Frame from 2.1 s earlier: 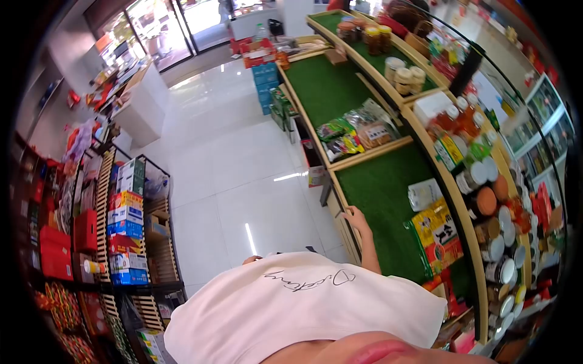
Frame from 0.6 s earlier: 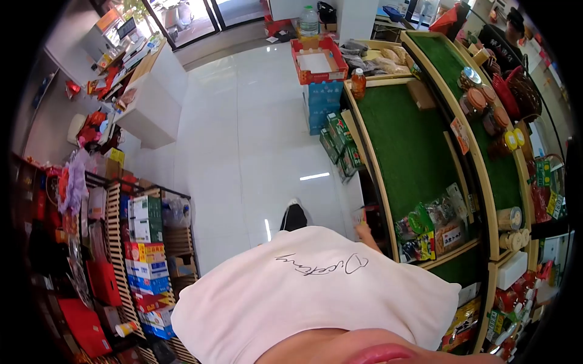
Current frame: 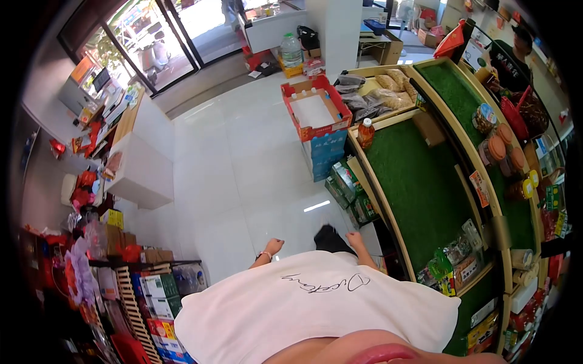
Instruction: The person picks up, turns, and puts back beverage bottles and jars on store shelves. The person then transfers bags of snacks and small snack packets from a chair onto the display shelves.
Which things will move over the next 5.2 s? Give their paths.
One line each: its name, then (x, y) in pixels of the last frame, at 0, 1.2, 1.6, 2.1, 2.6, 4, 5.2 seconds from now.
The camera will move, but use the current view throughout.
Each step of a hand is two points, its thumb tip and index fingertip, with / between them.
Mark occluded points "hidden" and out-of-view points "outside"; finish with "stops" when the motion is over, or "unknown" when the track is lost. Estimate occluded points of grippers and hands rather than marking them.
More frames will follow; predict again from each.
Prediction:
orange drink bottle with white cap: (365, 135) (362, 133) (325, 144) (259, 215) (240, 319) hidden hidden
left hand: (284, 241)/(281, 244) (355, 118)/(366, 108) (308, 109)/(344, 115) (239, 168)/(272, 200) (215, 299)/(248, 357) unknown
right hand: (345, 233)/(347, 234) (354, 123)/(373, 121) (312, 116)/(339, 132) (243, 172)/(255, 222) (220, 297)/(230, 362) unknown

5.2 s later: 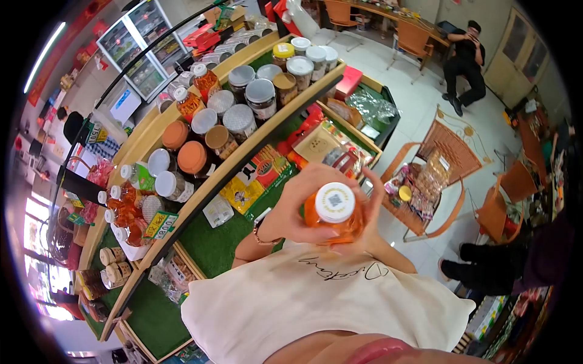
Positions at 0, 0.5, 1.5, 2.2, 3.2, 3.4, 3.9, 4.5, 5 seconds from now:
orange drink bottle with white cap: (334, 212) (298, 164) (252, 56) (253, 57) (247, 58) stops
clear jar with patterned silver lid: (328, 59) (328, 59) (328, 59) (327, 56) (351, 116) (367, 228) outside outside (373, 351)
left hand: (335, 233)/(348, 184) (295, 134)/(290, 115) (259, 39)/(252, 36) (267, 40)/(257, 29) (354, 154)/(322, 139) (396, 232)/(338, 251) outside outside (404, 356)/outside
right hand: (330, 250)/(364, 169) (305, 163)/(305, 109) (263, 55)/(253, 24) (334, 57)/(326, 34) (360, 88)/(340, 87) (405, 233)/(373, 197) outside outside outside/(361, 363)

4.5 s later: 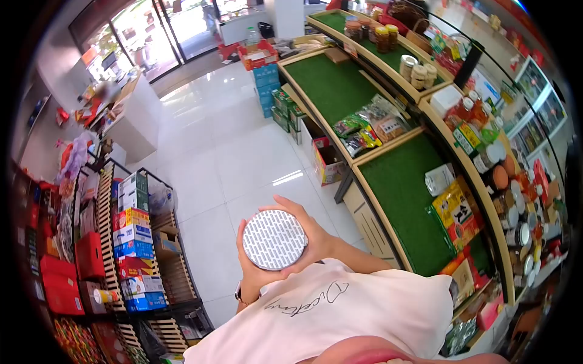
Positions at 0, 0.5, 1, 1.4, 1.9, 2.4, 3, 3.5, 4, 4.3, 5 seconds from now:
clear jar with patterned silver lid: (274, 239) (365, 296) (450, 320) (507, 319) (527, 290) stops
left hand: (293, 275)/(240, 220) (352, 327)/(361, 276) (424, 334)/(446, 317) (489, 330)/(497, 320) (516, 302)/(517, 301) (447, 299)/(445, 298) (307, 288)/(307, 289) (277, 292)/(279, 294) (268, 239)/(267, 243) (280, 195)/(280, 199) (323, 142)/(323, 145)
right hand: (286, 275)/(277, 198) (359, 327)/(396, 282) (448, 332)/(478, 325) (510, 318)/(516, 330) (529, 289)/(535, 296) (507, 301)/(509, 300) (404, 301)/(404, 300) (367, 268)/(371, 267) (365, 214)/(362, 216) (364, 198)/(361, 199) (372, 180)/(372, 184)

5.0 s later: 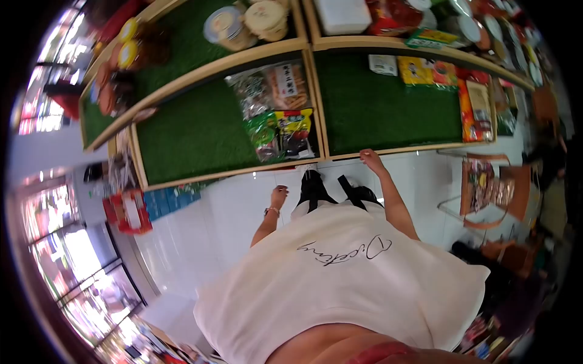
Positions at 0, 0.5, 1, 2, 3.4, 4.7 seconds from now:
clear pack of golden puffed snacks with white label: (504, 191) (504, 191) (504, 191) (504, 191) (514, 195) (477, 296)
left hand: (285, 188)/(287, 187) (314, 152)/(316, 152) (402, 189)/(400, 189) (487, 172)/(483, 172) (517, 192)/(515, 186) (469, 305)/(460, 302)
right hand: (361, 154)/(361, 153) (388, 224)/(386, 225) (414, 259)/(411, 257) (478, 229)/(474, 230) (516, 205)/(514, 204) (484, 286)/(482, 278)

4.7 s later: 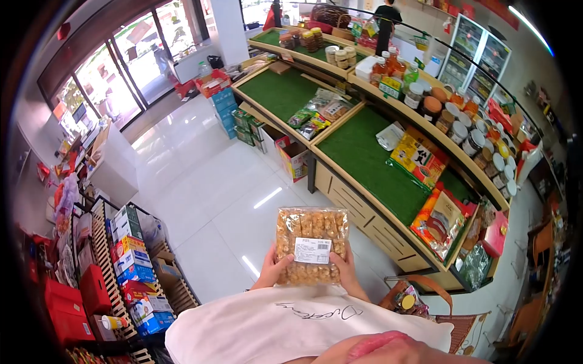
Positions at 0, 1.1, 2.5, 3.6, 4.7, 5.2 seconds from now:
clear pack of golden puffed snacks with white label: (312, 246) (329, 161) (336, 144) stops
left hand: (292, 256)/(287, 241) (320, 149)/(316, 157) (326, 135)/(321, 136) (364, 215)/(362, 217) (419, 286)/(416, 288) (431, 314)/(432, 311)
right hand: (331, 255)/(335, 240) (346, 152)/(345, 162) (339, 141)/(348, 147) (290, 269)/(289, 271) (395, 321)/(394, 321) (413, 339)/(408, 342)

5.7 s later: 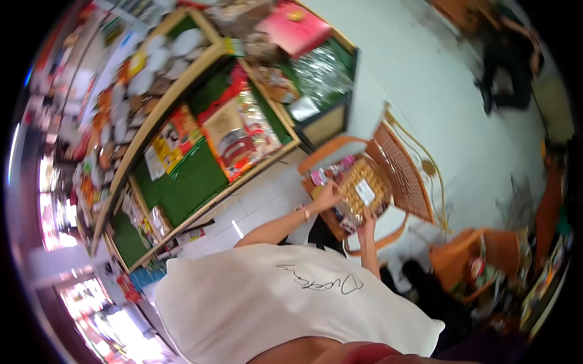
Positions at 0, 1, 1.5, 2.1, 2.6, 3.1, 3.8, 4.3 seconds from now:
clear pack of golden snack bars with white label: (363, 189) (195, 293) (170, 280) (157, 247) (154, 236) (155, 224) (167, 211) (168, 211)
left hand: (343, 196)/(336, 187) (195, 312)/(198, 307) (161, 298)/(164, 295) (143, 267)/(146, 262) (143, 250)/(146, 245) (141, 236)/(147, 234) (157, 226)/(155, 218) (167, 224)/(163, 215)
right hand: (366, 208)/(366, 205) (190, 300)/(193, 292) (162, 275)/(167, 274) (149, 238)/(153, 240) (142, 230)/(147, 230) (142, 223)/(149, 221) (157, 207)/(169, 204) (169, 224)/(174, 218)

